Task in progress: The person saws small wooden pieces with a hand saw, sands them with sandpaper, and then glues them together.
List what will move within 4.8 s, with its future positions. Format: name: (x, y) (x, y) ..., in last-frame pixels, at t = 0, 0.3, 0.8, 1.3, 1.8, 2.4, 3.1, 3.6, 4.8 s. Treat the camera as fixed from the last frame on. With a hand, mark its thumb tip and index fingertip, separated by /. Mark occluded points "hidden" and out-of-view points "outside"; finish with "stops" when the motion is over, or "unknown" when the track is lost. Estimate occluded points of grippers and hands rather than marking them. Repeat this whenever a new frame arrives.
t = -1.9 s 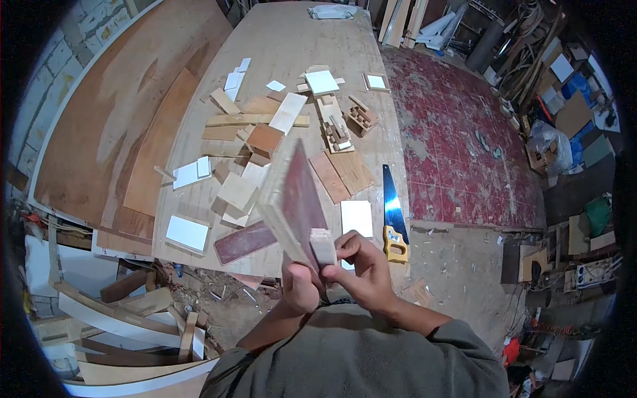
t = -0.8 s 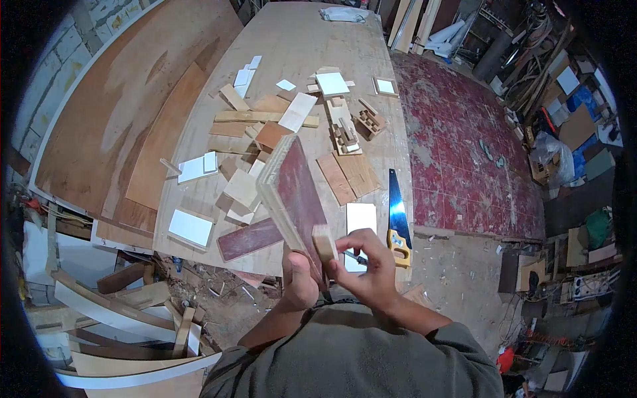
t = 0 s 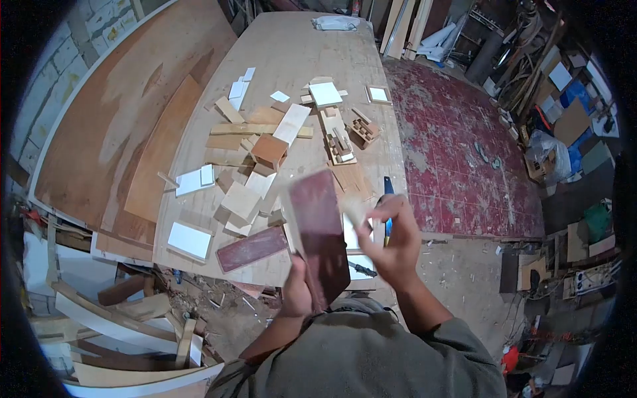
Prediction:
wide red sandpaper board: (317, 234) (306, 231) (297, 234) (290, 238) (298, 246) (297, 253) (321, 241) (312, 244) (398, 295)
small plywood block: (356, 217) (310, 252) (299, 250) (290, 252) (277, 293) (316, 235) (345, 243) (321, 256) (433, 303)
left hand: (286, 255)/(330, 236) (276, 244)/(319, 231) (269, 252)/(309, 238) (261, 253)/(299, 237) (267, 259)/(308, 249) (277, 295)/(311, 259) (300, 285)/(340, 237) (282, 267)/(335, 251) (398, 323)/(394, 296)
right hand: (355, 232)/(371, 220) (325, 267)/(329, 257) (315, 270)/(311, 251) (310, 262)/(304, 248) (303, 290)/(299, 286) (322, 261)/(329, 241) (347, 263)/(366, 251) (326, 282)/(334, 254) (441, 309)/(443, 296)

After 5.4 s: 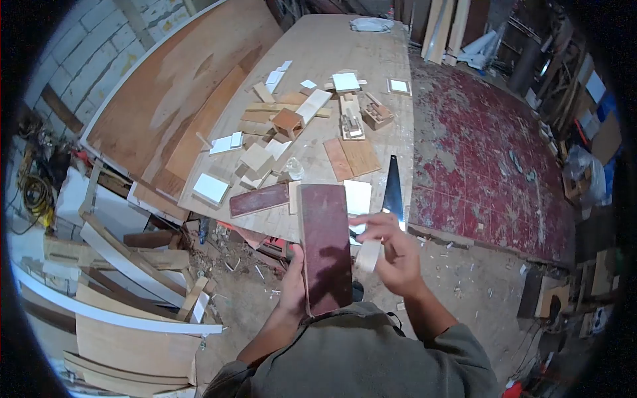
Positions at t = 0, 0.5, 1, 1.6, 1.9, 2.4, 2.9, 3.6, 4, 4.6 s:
wide red sandpaper board: (325, 247) (302, 232) (255, 194) (253, 204) stops
small plywood block: (369, 254) (295, 269) (290, 183) (297, 204) (291, 194) (270, 182) (265, 179) (248, 180) (236, 178) (237, 174)
thin dark metal blade tool: (294, 176) (294, 176) (294, 176) (294, 176) (294, 176) (318, 206) (336, 170) (327, 163) stops
left hand: (293, 243)/(333, 237) (263, 228)/(297, 223) (253, 202)/(246, 190) (289, 206)/(295, 201) (289, 201)/(295, 200) (267, 181)/(278, 183) (261, 177)/(274, 179) (249, 183)/(253, 184) (226, 175)/(242, 172) (231, 173)/(242, 170)
right hand: (360, 257)/(358, 226) (289, 263)/(287, 252) (285, 182)/(287, 182) (292, 204)/(303, 207) (313, 203)/(315, 202) (346, 232)/(348, 228) (361, 192)/(363, 188) (295, 164)/(298, 160) (290, 161)/(292, 160) (289, 164)/(292, 163)

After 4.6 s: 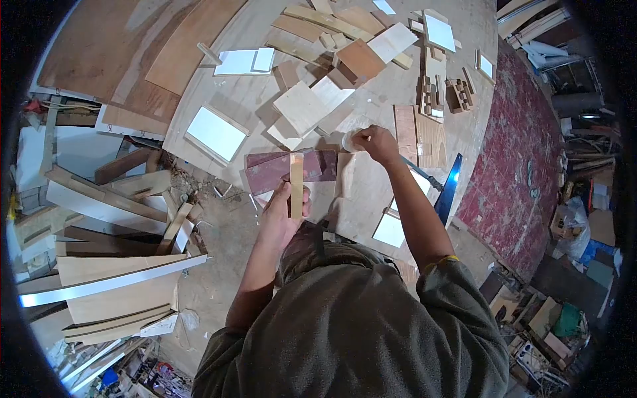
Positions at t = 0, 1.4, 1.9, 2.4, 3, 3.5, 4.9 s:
small plywood block: (297, 185) (292, 191) (294, 192) (294, 192) (320, 197) (396, 247) (445, 344)
glue-coated wooden spreader stick: (360, 138) (360, 140) (355, 140) (356, 140) (395, 166) (453, 266) (451, 359)
left hand: (286, 182)/(303, 174) (280, 181)/(302, 182) (279, 180)/(304, 180) (282, 181)/(307, 181) (308, 183)/(330, 185) (398, 225)/(411, 245) (445, 336)/(459, 339)
right hand: (356, 139)/(358, 136) (361, 141)/(360, 136) (357, 140)/(360, 139) (357, 137)/(357, 134) (412, 164)/(418, 169) (475, 275)/(473, 265) (466, 361)/(468, 355)

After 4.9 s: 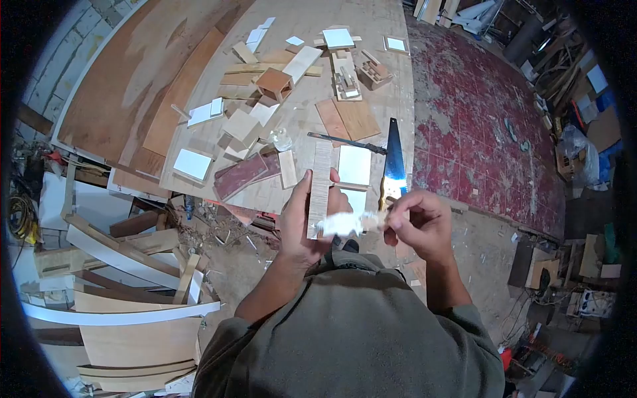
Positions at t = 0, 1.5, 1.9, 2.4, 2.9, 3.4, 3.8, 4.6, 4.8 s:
small plywood block: (320, 189) (293, 183) (289, 185) (276, 188) (276, 189) (280, 183) (282, 175) (278, 178) (274, 178)
glue-coated wooden spreader stick: (358, 222) (334, 216) (330, 225) (324, 218) (324, 218) (309, 227) (314, 212) (309, 211) (306, 213)
left hand: (306, 173)/(336, 179) (283, 170)/(310, 166) (271, 168)/(303, 169) (254, 173)/(290, 173) (254, 173)/(289, 172) (270, 175)/(296, 166) (273, 170)/(297, 160) (263, 168)/(289, 166) (261, 168)/(285, 167)
right hand: (391, 223)/(390, 215) (369, 219)/(364, 210) (359, 217)/(351, 206) (355, 213)/(346, 201) (352, 217)/(344, 205) (345, 236)/(334, 226) (353, 219)/(343, 209) (348, 211)/(340, 201) (343, 213)/(332, 204)

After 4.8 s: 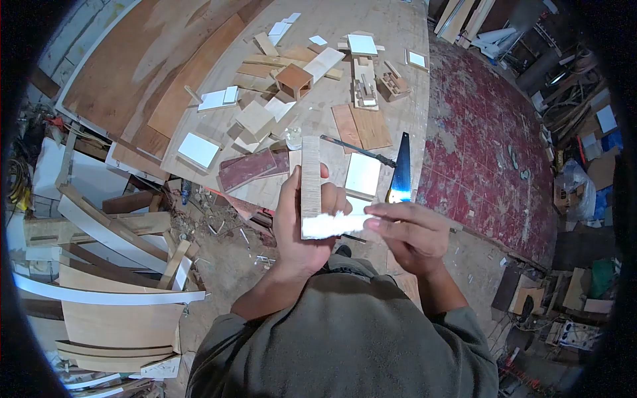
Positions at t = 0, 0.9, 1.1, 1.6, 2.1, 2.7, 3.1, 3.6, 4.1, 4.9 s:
small plywood block: (311, 185) (303, 191) (300, 193) (224, 171) (199, 144) (205, 123) (212, 119) (213, 118) (229, 107) (230, 108)
glue-coated wooden spreader stick: (339, 225) (337, 235) (331, 216) (323, 144) (287, 126) (287, 128) (292, 126) (293, 118) (255, 108) (254, 114)
left hand: (296, 172)/(324, 176) (280, 172)/(318, 178) (278, 171)/(313, 178) (210, 161)/(234, 158) (193, 136)/(207, 134) (198, 118)/(211, 117) (206, 114)/(218, 113) (206, 113)/(219, 112) (221, 103)/(234, 99) (218, 101)/(237, 99)
right hand: (375, 229)/(369, 219) (372, 230)/(363, 217) (360, 217)/(352, 205) (345, 149)/(340, 142) (295, 124)/(300, 120) (290, 130)/(291, 128) (293, 129)/(293, 128) (298, 114)/(300, 115) (278, 92)/(273, 96) (273, 104)/(268, 97)

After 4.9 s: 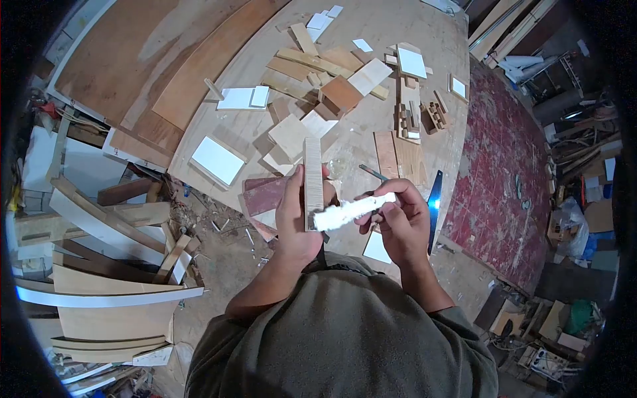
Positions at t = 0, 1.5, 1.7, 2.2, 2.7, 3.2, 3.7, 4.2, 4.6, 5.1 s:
small plywood block: (314, 184) (316, 190) (318, 190) (276, 181) (308, 181) (318, 174) (315, 175) (330, 168) (373, 189) (398, 221)
glue-coated wooden spreader stick: (354, 210) (344, 212) (345, 208) (374, 155) (342, 159) (339, 159) (346, 154) (369, 167) (400, 211) (429, 227)
left hand: (295, 168)/(325, 172) (294, 173)/(326, 177) (295, 171)/(327, 175) (262, 170)/(283, 173) (300, 174)/(312, 176) (314, 167)/(324, 171) (310, 167)/(320, 171) (323, 154)/(337, 159) (364, 171)/(385, 180) (389, 197)/(410, 207)
right hand: (382, 204)/(375, 191) (368, 200)/(361, 197) (372, 193)/(365, 193) (386, 157)/(386, 153) (347, 160)/(348, 158) (341, 164)/(342, 161) (352, 151)/(354, 150) (396, 164)/(387, 161) (428, 209)/(422, 203) (454, 228)/(450, 224)

